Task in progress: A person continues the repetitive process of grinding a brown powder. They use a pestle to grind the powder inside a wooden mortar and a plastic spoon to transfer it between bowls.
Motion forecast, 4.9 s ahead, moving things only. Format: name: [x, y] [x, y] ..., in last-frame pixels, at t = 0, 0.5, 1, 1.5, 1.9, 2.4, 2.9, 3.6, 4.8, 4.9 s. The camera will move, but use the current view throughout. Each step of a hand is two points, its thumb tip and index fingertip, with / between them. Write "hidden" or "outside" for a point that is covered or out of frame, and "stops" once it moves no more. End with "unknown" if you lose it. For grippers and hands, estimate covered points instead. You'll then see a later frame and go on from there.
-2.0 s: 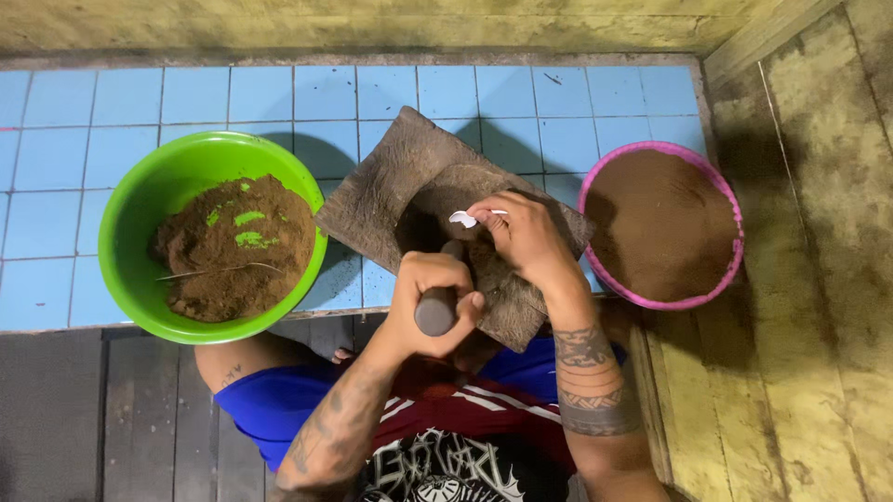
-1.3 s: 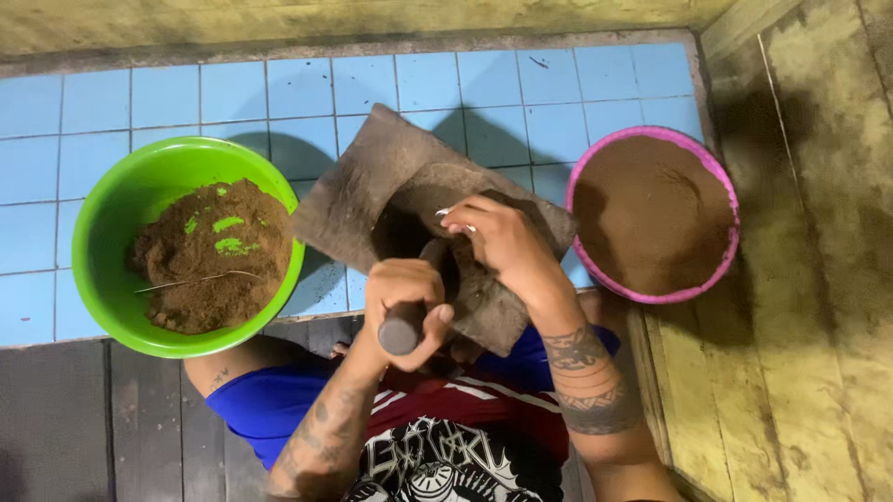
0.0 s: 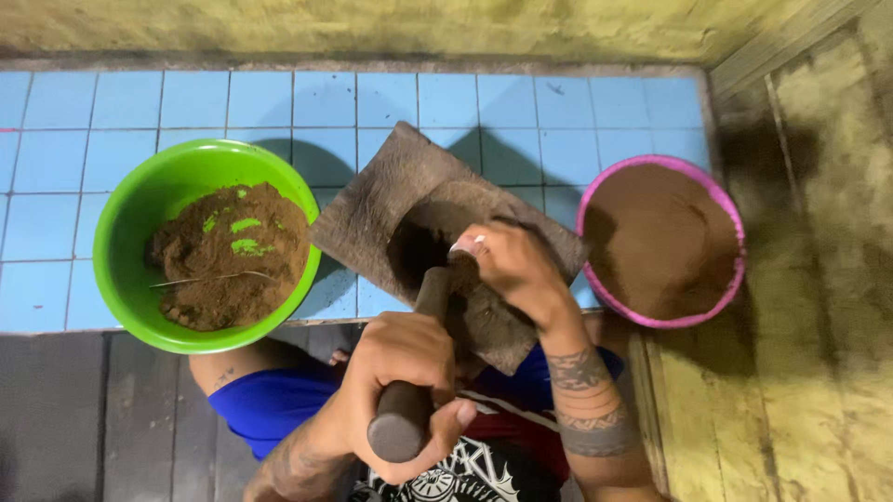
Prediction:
dark wooden pestle: [420, 342] [432, 314] [434, 305] [424, 336] [438, 313] [406, 331] [429, 304] [430, 305] [430, 303] [422, 303]
white plastic spoon: [466, 247] [456, 249] [463, 230] [460, 245] [457, 236] [466, 238] [463, 238] [472, 232] [470, 228] [466, 224]
left hand: [478, 400]/[430, 419] [475, 342]/[444, 366] [468, 313]/[450, 343] [474, 374]/[439, 409] [481, 347]/[448, 356] [449, 348]/[394, 373] [468, 324]/[434, 347] [476, 320]/[442, 342] [471, 339]/[440, 347] [464, 333]/[431, 347]
right hand: [456, 238]/[459, 253] [470, 260]/[455, 258] [464, 234]/[460, 236] [457, 244]/[457, 255] [463, 236]/[454, 240] [498, 253]/[470, 248] [482, 250]/[460, 246] [480, 237]/[474, 242] [472, 231]/[465, 231] [476, 232]/[464, 230]

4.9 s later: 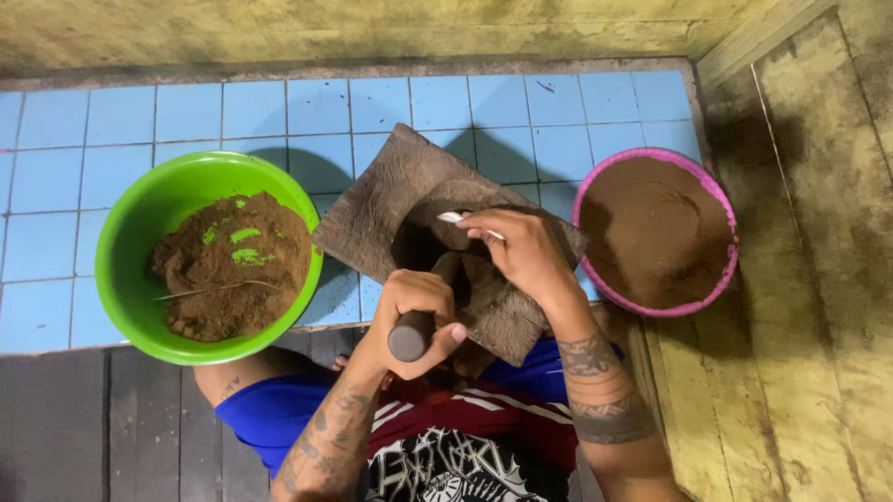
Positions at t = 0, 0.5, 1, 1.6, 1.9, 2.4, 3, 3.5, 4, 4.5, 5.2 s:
dark wooden pestle: [426, 300] [422, 335] [418, 319] [434, 309] [422, 336] [420, 280] [427, 301] [416, 342] [416, 307] [439, 304] [432, 301]
white plastic spoon: [465, 223] [471, 220] [460, 232] [448, 246] [470, 227] [464, 245] [468, 227] [463, 235] [469, 233] [469, 222] [460, 236]
left hand: [469, 327]/[437, 342] [474, 403]/[424, 420] [460, 342]/[426, 364] [474, 335]/[442, 354] [471, 370]/[432, 401] [460, 286]/[430, 306] [461, 314]/[435, 338] [455, 397]/[416, 423] [452, 316]/[424, 345] [476, 326]/[452, 341] [469, 310]/[440, 330]
right hand: [474, 230]/[462, 229] [474, 226]/[470, 221] [470, 261]/[460, 259] [468, 261]/[452, 253] [473, 230]/[470, 237] [489, 254]/[464, 249] [486, 237]/[463, 232] [470, 234]/[463, 238] [477, 271]/[472, 244] [480, 222]/[466, 222] [484, 266]/[461, 241]

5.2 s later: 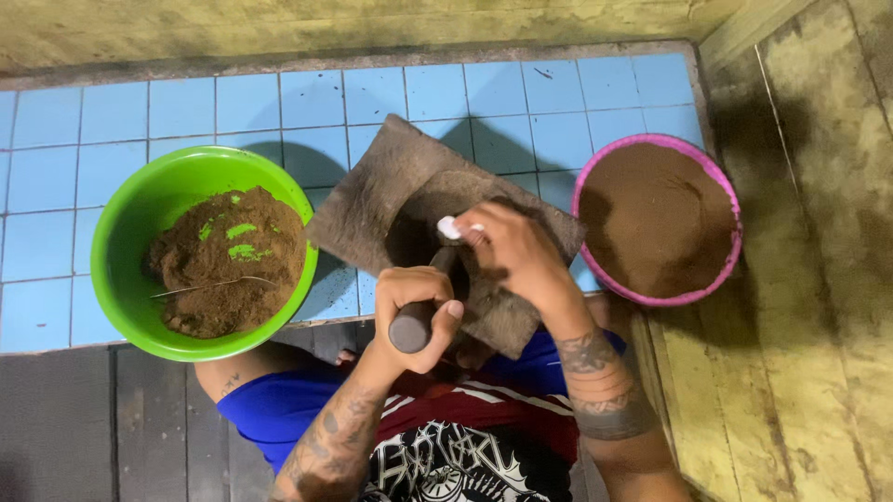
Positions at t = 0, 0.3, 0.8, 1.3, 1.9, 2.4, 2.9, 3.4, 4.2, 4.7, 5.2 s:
dark wooden pestle: [426, 294] [422, 304] [427, 313] [410, 346] [419, 305] [444, 298] [428, 328] [411, 351] [384, 363] [433, 289] [430, 279]
white plastic spoon: [456, 227] [462, 226] [441, 245] [458, 219] [462, 226] [458, 226] [467, 219] [463, 239] [467, 224] [466, 232] [463, 219]
left hand: [462, 302]/[434, 323] [467, 314]/[433, 340] [466, 341]/[438, 359] [461, 407]/[412, 432] [459, 313]/[439, 343] [486, 324]/[461, 343] [473, 363]/[436, 393] [464, 403]/[415, 424] [408, 435]/[384, 456] [464, 286]/[438, 322] [464, 276]/[435, 306]
right hand: [481, 258]/[458, 233] [473, 234]/[461, 238] [460, 258]/[435, 244] [453, 234]/[449, 239] [476, 223]/[466, 232] [474, 231]/[460, 233] [475, 208]/[466, 220] [495, 256]/[457, 249] [469, 218]/[469, 228] [485, 239]/[463, 227] [482, 236]/[463, 229]

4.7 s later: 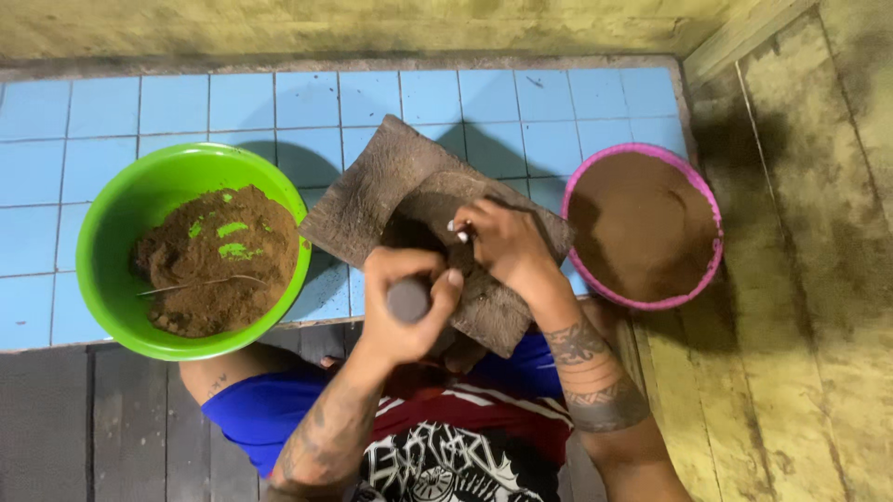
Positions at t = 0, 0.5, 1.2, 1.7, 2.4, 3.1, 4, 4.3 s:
dark wooden pestle: [426, 280] [422, 272] [414, 288] [407, 322] [425, 299] [407, 288] [414, 313] [421, 284]
white plastic spoon: [456, 230] [454, 217] [456, 216] [450, 249] [452, 223] [455, 226] [440, 244] [456, 214]
left hand: [456, 277]/[430, 313] [455, 268]/[427, 299] [445, 291]/[421, 320] [454, 331]/[414, 364] [461, 303]/[422, 334] [439, 295]/[419, 318] [454, 339]/[417, 362] [459, 308]/[433, 327]
right hand: [475, 237]/[454, 225] [473, 234]/[454, 226] [460, 222]/[457, 232] [462, 248]/[454, 257] [462, 221]/[453, 235] [465, 227]/[455, 232] [463, 250]/[444, 250] [468, 223]/[455, 224]

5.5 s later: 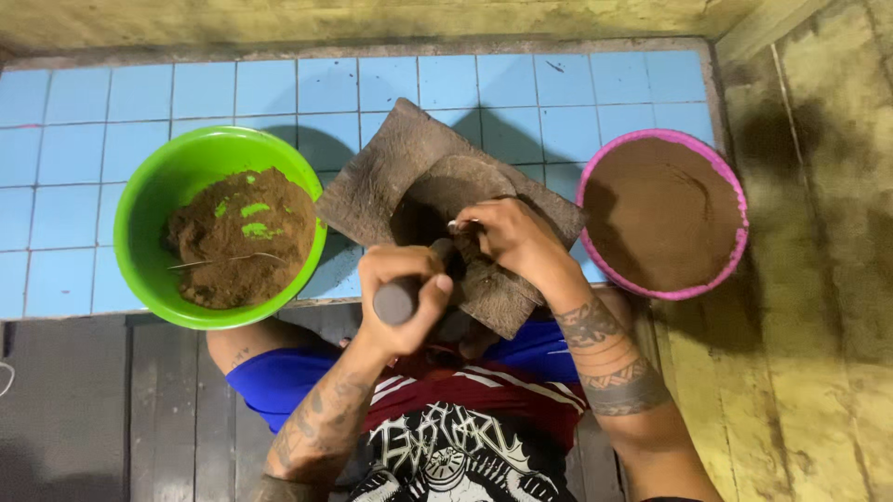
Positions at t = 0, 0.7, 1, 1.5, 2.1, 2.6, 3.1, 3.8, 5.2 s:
dark wooden pestle: [417, 275] [411, 281] [398, 318] [422, 274] [422, 271] [414, 283] [403, 296] [405, 287] [424, 277]
white plastic spoon: [456, 224] [455, 223] [468, 196] [456, 226] [459, 220] [468, 210] [459, 226] [455, 235] [461, 230]
left hand: [445, 277]/[425, 307] [442, 294]/[420, 323] [441, 365]/[403, 389] [451, 279]/[424, 311] [452, 288]/[434, 308] [439, 297]/[423, 325] [437, 307]/[416, 342] [439, 296]/[416, 327] [452, 298]/[435, 316]
right hand: [474, 231]/[455, 226] [476, 239]/[454, 232] [475, 203]/[464, 210] [467, 232]/[459, 235] [481, 231]/[462, 229] [472, 208]/[467, 221] [467, 227]/[460, 230] [479, 233]/[457, 226] [492, 239]/[456, 232]

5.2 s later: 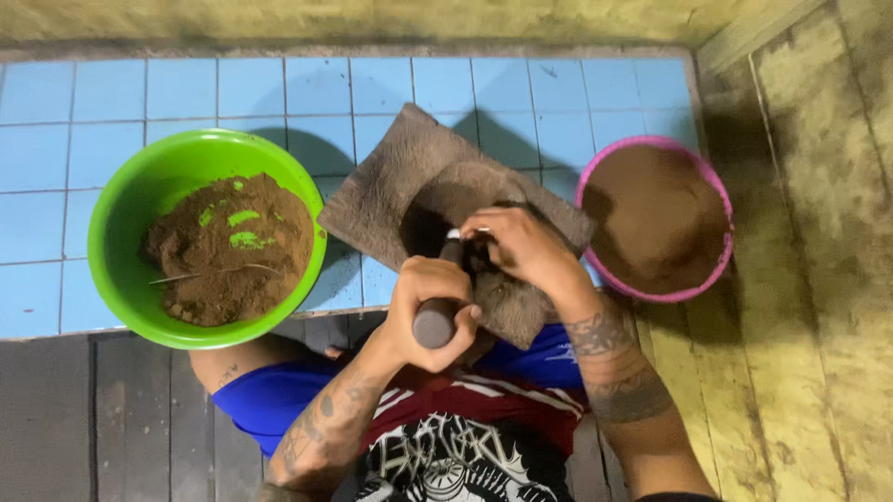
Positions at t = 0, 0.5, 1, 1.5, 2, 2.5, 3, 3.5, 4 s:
dark wooden pestle: [442, 286] [445, 280] [407, 344] [446, 288] [449, 280] [437, 318] [442, 283] [455, 282] [426, 334]
white plastic spoon: [465, 233] [473, 206] [464, 221] [460, 226] [470, 204] [464, 228] [459, 227] [504, 210] [475, 206]
left hand: [474, 308]/[455, 327] [483, 298]/[457, 317] [463, 415]/[412, 440] [487, 305]/[464, 326] [486, 294]/[460, 313] [489, 349]/[453, 379] [478, 302]/[456, 322] [490, 300]/[464, 322] [475, 373]/[442, 406]
right hand: [496, 242]/[460, 235] [484, 213]/[472, 220] [488, 235]/[465, 231] [490, 236]/[461, 232] [478, 210]/[465, 211] [483, 232]/[467, 233] [480, 231]/[460, 225] [511, 202]/[507, 213] [488, 197]/[472, 209]

